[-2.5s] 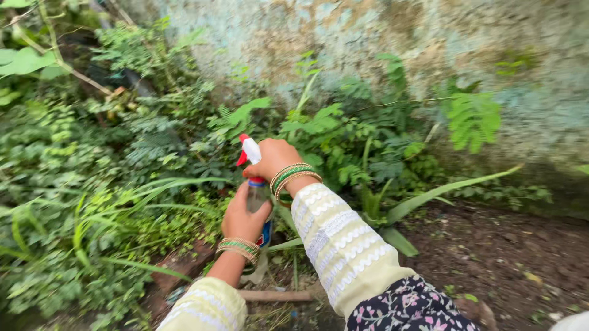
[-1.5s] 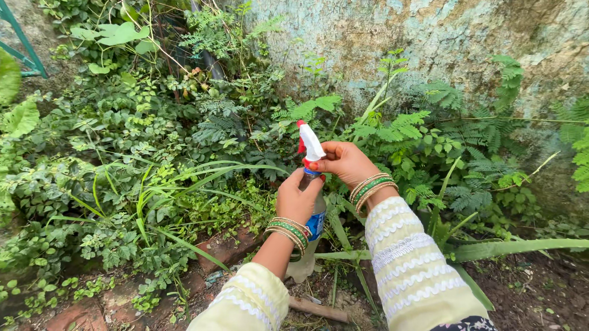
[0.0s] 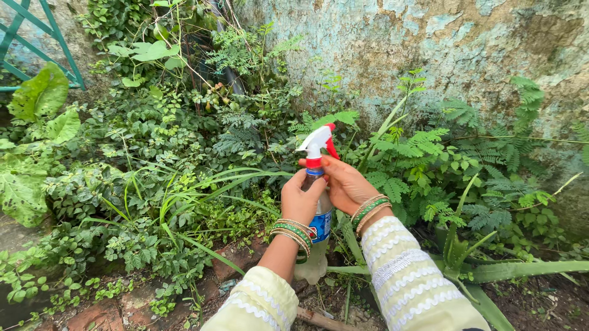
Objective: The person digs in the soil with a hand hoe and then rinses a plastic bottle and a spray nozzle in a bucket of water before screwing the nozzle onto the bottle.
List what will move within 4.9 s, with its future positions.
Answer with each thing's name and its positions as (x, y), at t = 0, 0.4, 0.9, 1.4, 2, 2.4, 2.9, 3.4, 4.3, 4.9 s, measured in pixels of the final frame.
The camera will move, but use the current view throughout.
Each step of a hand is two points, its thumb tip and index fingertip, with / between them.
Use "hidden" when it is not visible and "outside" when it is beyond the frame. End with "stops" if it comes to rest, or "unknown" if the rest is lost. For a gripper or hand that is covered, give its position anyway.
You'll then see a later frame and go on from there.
clear plastic bottle with blue label: (317, 226) (316, 222) (308, 231) (309, 233) (311, 235) (311, 240) (309, 243) (311, 234) (310, 231) (306, 231)
white and red trigger spray head: (317, 143) (315, 141) (317, 151) (318, 155) (331, 152) (332, 155) (336, 160) (326, 154) (316, 145) (308, 142)
small red nozzle tip cap: (330, 127) (332, 125) (335, 138) (332, 147) (355, 145) (357, 146) (359, 154) (323, 140) (300, 131) (294, 128)
left hand: (324, 180)/(322, 173) (321, 176)/(316, 173) (318, 190)/(319, 181) (321, 191)/(323, 185) (323, 192)/(327, 185) (324, 194)/(332, 190) (328, 195)/(333, 194) (329, 186)/(332, 180) (325, 183)/(327, 177) (316, 183)/(321, 179)
right hand: (324, 164)/(311, 158) (317, 172)/(313, 158) (375, 139)/(333, 152) (337, 162)/(326, 148) (358, 149)/(327, 146) (347, 165)/(329, 157) (334, 177)/(323, 163) (325, 173)/(318, 152) (317, 168)/(319, 160) (322, 166)/(311, 159)

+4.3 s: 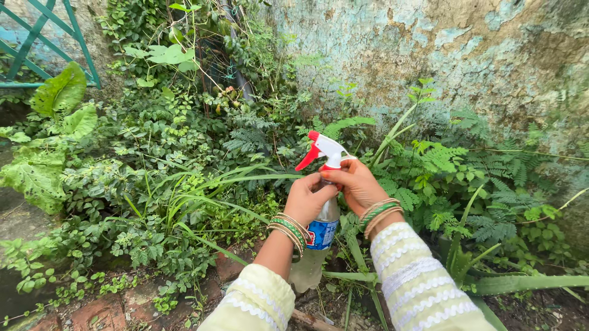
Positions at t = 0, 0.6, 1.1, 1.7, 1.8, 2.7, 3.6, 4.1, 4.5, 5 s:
clear plastic bottle with blue label: (318, 234) (315, 234) (310, 227) (310, 224) (310, 224) (321, 217) (326, 216) (335, 214) (341, 223) (340, 230)
white and red trigger spray head: (328, 150) (320, 146) (320, 143) (329, 145) (326, 146) (338, 133) (364, 135) (365, 143) (366, 155) (360, 153)
small red nozzle tip cap: (313, 135) (307, 132) (329, 125) (333, 125) (336, 127) (354, 113) (372, 115) (356, 124) (353, 138) (349, 137)
left hand: (336, 187)/(338, 181) (326, 187)/(331, 183) (321, 181)/(325, 175) (324, 176)/(316, 173) (323, 180)/(320, 174) (292, 171)/(310, 173) (330, 249)/(332, 226) (346, 240)/(316, 224) (347, 254)/(327, 225) (342, 262)/(329, 226)
right hand: (328, 172)/(330, 164) (333, 171)/(323, 163) (313, 161)/(312, 159) (313, 158)/(316, 160) (309, 163)/(305, 159) (334, 151)/(321, 149) (340, 148)/(336, 150) (339, 165)/(369, 144) (349, 179)/(382, 148) (387, 153)/(346, 172)

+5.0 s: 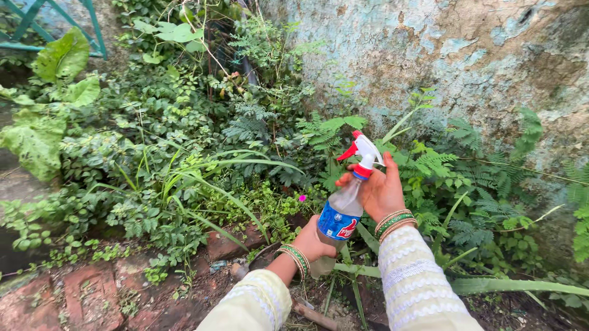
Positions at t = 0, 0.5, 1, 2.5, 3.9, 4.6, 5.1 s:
clear plastic bottle with blue label: (338, 223) (338, 224) (335, 227) (345, 233) (330, 240) (340, 241) (342, 240)
white and red trigger spray head: (365, 151) (364, 151) (361, 153) (387, 171) (334, 180) (338, 178) (341, 178)
small red nozzle tip cap: (356, 134) (355, 134) (355, 136) (382, 155) (319, 169) stops
left hand: (336, 254)/(326, 219) (337, 257)/(329, 223) (330, 259)/(334, 230) (336, 267)/(328, 232) (311, 164)/(319, 160) (320, 168)/(320, 159) (328, 171)/(327, 161)
right hand: (391, 153)/(350, 167) (385, 154)/(353, 168) (377, 156)/(352, 158) (425, 169)/(380, 156) (328, 214)/(325, 209) (334, 213)/(332, 211) (336, 211)/(334, 208)

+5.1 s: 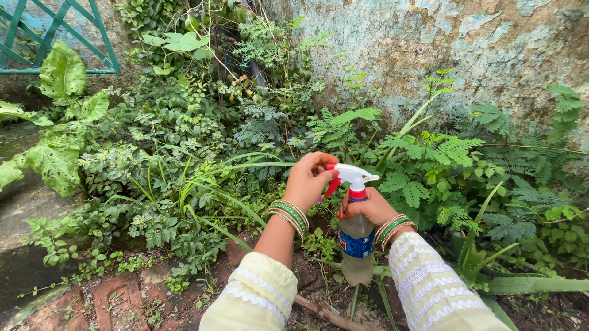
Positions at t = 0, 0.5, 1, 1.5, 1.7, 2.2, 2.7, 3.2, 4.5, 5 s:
clear plastic bottle with blue label: (356, 242) (355, 242) (356, 244) (358, 244) (357, 243) (350, 219) (352, 233) (353, 233) (357, 230) (357, 230)
white and red trigger spray head: (352, 177) (353, 175) (352, 177) (353, 176) (355, 173) (387, 148) (380, 163) (378, 165) (380, 158) (383, 162)
left hand: (336, 170)/(334, 160) (331, 165)/(331, 154) (335, 172)/(335, 161) (307, 153)/(313, 165) (311, 168)/(313, 172) (362, 231)/(339, 198) (356, 254)/(341, 219) (357, 257)/(341, 220) (364, 251)/(347, 213) (365, 255)/(344, 215)
right hand: (348, 211)/(346, 209) (349, 211)/(347, 209) (349, 212)/(347, 210) (349, 212)/(348, 209) (348, 208)/(345, 203) (360, 164)/(369, 156) (358, 186)/(361, 165) (355, 187)/(359, 174) (358, 179)/(358, 166) (361, 187)/(357, 174)

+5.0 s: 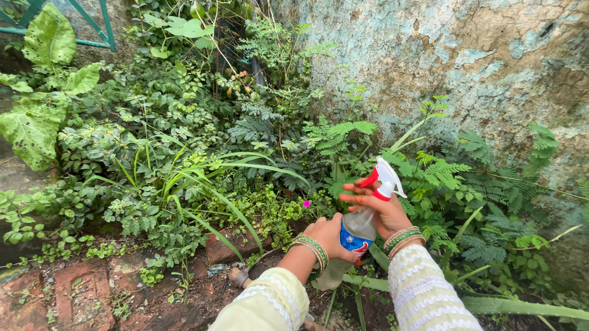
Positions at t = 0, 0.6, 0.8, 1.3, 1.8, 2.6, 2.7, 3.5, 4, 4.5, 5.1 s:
clear plastic bottle with blue label: (352, 240) (357, 277) (357, 276) (359, 276) (361, 268) (361, 262) (357, 252) (359, 244) (358, 248) (359, 250) (352, 249)
white and red trigger spray head: (386, 177) (371, 190) (370, 189) (373, 190) (373, 185) (374, 185) (380, 179) (386, 173) (382, 177) (375, 173) (382, 178)
small red nozzle tip cap: hidden hidden (352, 180) hidden hidden (329, 194) (330, 194) hidden hidden hidden hidden
left hand: (357, 265)/(339, 224) (344, 181)/(352, 169) (347, 181)/(353, 171) (351, 179)/(354, 175) (348, 176)/(351, 172) (330, 193)/(332, 209) (331, 194)/(333, 209) (371, 258)/(349, 223) (366, 257)/(348, 227) (363, 255)/(358, 229) (357, 253)/(350, 229)
right hand: (362, 198)/(358, 185) (371, 220)/(345, 210) (371, 220)/(345, 210) (374, 220)/(344, 210) (368, 217)/(351, 202) (364, 196)/(349, 186) (367, 188)/(358, 180) (368, 173)/(365, 171) (366, 178)/(363, 175) (357, 191)/(355, 190) (359, 194)/(362, 181)

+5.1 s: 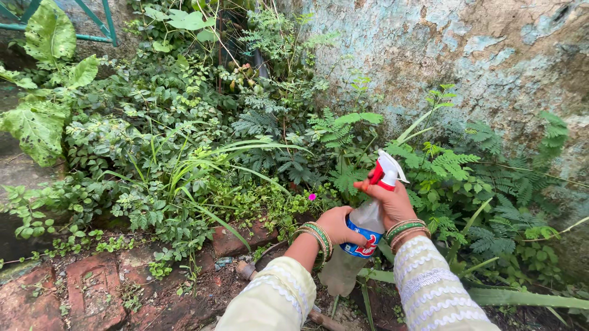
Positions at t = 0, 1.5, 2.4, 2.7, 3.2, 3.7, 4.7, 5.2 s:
clear plastic bottle with blue label: (359, 241) (326, 271) (333, 269) (339, 275) (350, 271) (353, 262) (373, 251) (378, 252)
white and red trigger spray head: (389, 169) (337, 216) (355, 210) (363, 206) (374, 204) (378, 201) (375, 196) (376, 191)
small red nozzle tip cap: hidden hidden (342, 205) (355, 199) (366, 197) (367, 196) (362, 191) hidden
left hand: (365, 245)/(357, 222) (321, 206)/(323, 204) (338, 202)/(343, 198) (352, 198)/(358, 193) (364, 198)/(371, 194) (364, 196)/(370, 192) (361, 190)/(351, 195) (347, 178)/(352, 181)
right hand: (366, 186)/(369, 172) (328, 227)/(324, 217) (348, 224)/(341, 211) (359, 221)/(346, 212) (367, 217)/(355, 211) (370, 213)/(359, 204) (366, 212)/(363, 205) (370, 207)/(367, 201)

